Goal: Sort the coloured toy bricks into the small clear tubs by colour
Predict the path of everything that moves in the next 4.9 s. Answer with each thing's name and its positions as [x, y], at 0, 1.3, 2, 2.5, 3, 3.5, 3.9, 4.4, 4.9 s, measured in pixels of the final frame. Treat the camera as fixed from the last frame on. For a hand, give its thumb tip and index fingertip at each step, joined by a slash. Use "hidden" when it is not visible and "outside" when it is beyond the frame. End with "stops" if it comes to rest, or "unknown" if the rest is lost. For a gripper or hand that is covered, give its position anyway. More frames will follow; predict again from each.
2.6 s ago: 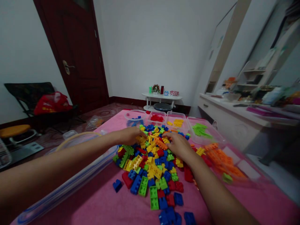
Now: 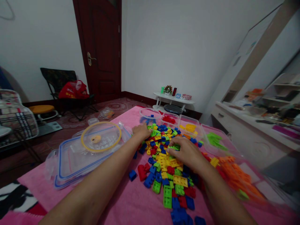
pile of mixed toy bricks: [163, 159] [173, 164] stops
long green brick: hidden [205, 168] [200, 143] [216, 136] hidden hidden hidden hidden hidden
few green bricks: hidden hidden hidden hidden hidden hidden [183, 133] [185, 134] [210, 135]
left hand: [152, 130]/[146, 126] [175, 150]/[179, 147] [173, 137]/[173, 138] [173, 136]/[174, 138] [173, 136]/[174, 135] [161, 155]/[164, 149] [180, 136]/[176, 134] [179, 138]/[180, 137] [162, 107]/[161, 107]
right hand: [169, 149]/[170, 148] [193, 157]/[191, 154] [198, 133]/[197, 135] [219, 119]/[221, 121] [175, 143]/[173, 136] [187, 137]/[186, 133] [187, 134]/[186, 133] [182, 135]/[184, 137] [205, 126]/[209, 124]

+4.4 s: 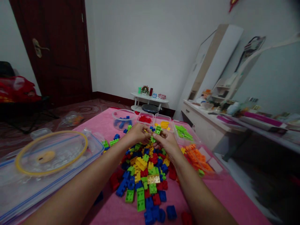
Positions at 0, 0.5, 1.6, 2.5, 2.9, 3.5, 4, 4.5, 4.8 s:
pile of mixed toy bricks: [146, 166] [146, 166] [143, 162] [141, 155] [148, 151] [149, 152] [147, 161] stops
few green bricks: [156, 133] [178, 130] hidden hidden hidden hidden hidden hidden hidden
green rectangular brick: [130, 196] [130, 196] [130, 196] [130, 196] [130, 196] [130, 196] [130, 196] [123, 164] [146, 135]
small green brick: hidden hidden hidden hidden hidden [112, 144] [114, 148] [131, 134] [131, 133]
left hand: [152, 136]/[152, 135] [133, 109]/[132, 108] [140, 125]/[141, 126] [135, 123]/[136, 125] [131, 115]/[132, 116] [124, 126]/[125, 125] [117, 146]/[120, 141] [130, 139]/[134, 135] [130, 138]/[133, 136]
right hand: [153, 134]/[155, 135] [173, 122]/[176, 120] [158, 154]/[153, 145] [136, 148]/[138, 139] [98, 165]/[104, 145] [124, 149]/[125, 144] [132, 152]/[129, 146] [125, 166]/[125, 164] [148, 138]/[146, 131]

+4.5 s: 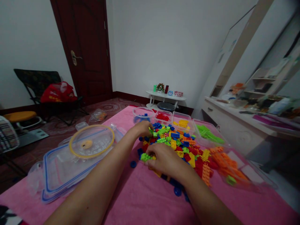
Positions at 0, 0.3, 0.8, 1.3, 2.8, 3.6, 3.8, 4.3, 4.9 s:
green rectangular brick: [147, 157] [168, 132] [173, 131] [170, 132] hidden hidden hidden hidden hidden
small green brick: [151, 130] [151, 129] [163, 126] [168, 128] hidden hidden hidden hidden hidden
long yellow brick: hidden hidden hidden hidden hidden [193, 159] [192, 154] [173, 141] [182, 120]
left hand: [150, 135]/[154, 132] [150, 134]/[153, 132] [168, 131]/[169, 130] [168, 113]/[174, 120] [165, 151]/[166, 140] [177, 144]/[180, 146] [178, 136]/[179, 136] [174, 131]/[174, 128] [166, 122]/[166, 121]
right hand: [149, 159]/[148, 158] [169, 135]/[166, 128] [168, 132]/[168, 130] [170, 131]/[170, 125] [171, 148]/[170, 141] [196, 156]/[200, 155] [193, 159]/[200, 158] [178, 141]/[176, 137] [185, 121]/[187, 123]

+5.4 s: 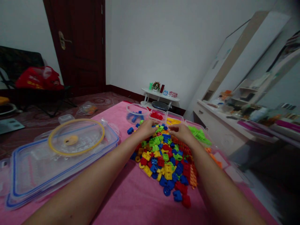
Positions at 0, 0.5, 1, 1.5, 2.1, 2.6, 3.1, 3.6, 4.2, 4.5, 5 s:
pile of mixed toy bricks: [163, 156] [163, 156] [163, 156] [163, 156] [163, 156] [163, 156] [163, 156] [163, 156] [163, 156] [174, 157] [165, 149]
left hand: [157, 128]/[159, 124] [153, 127]/[155, 126] [154, 124]/[155, 123] [163, 137]/[171, 131] [159, 132]/[160, 132] [161, 133]/[163, 132] [171, 129]/[167, 128] [164, 129]/[166, 128] [163, 134]/[166, 133] [187, 161]/[190, 152] [191, 179]/[186, 172]
right hand: [170, 131]/[168, 129] [174, 136]/[169, 132] [149, 155]/[146, 155] [178, 137]/[172, 135] [173, 134]/[173, 134] [171, 134]/[169, 129] [168, 137]/[167, 134] [179, 121]/[183, 120] [182, 145]/[176, 136] [187, 136]/[184, 130] [193, 133]/[189, 131]

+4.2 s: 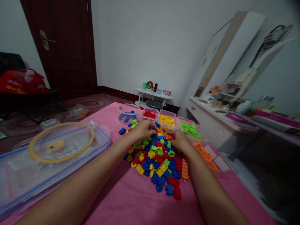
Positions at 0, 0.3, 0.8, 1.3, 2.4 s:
pile of mixed toy bricks: [156, 156] [157, 151] [150, 145] [155, 150] [148, 145]
left hand: [154, 132]/[157, 130] [176, 155]/[179, 147] [181, 172]/[176, 166] [161, 136]/[158, 137] [194, 162]/[193, 152]
right hand: [174, 141]/[167, 133] [177, 131]/[174, 127] [181, 128]/[178, 126] [186, 140]/[182, 136] [193, 127]/[189, 127]

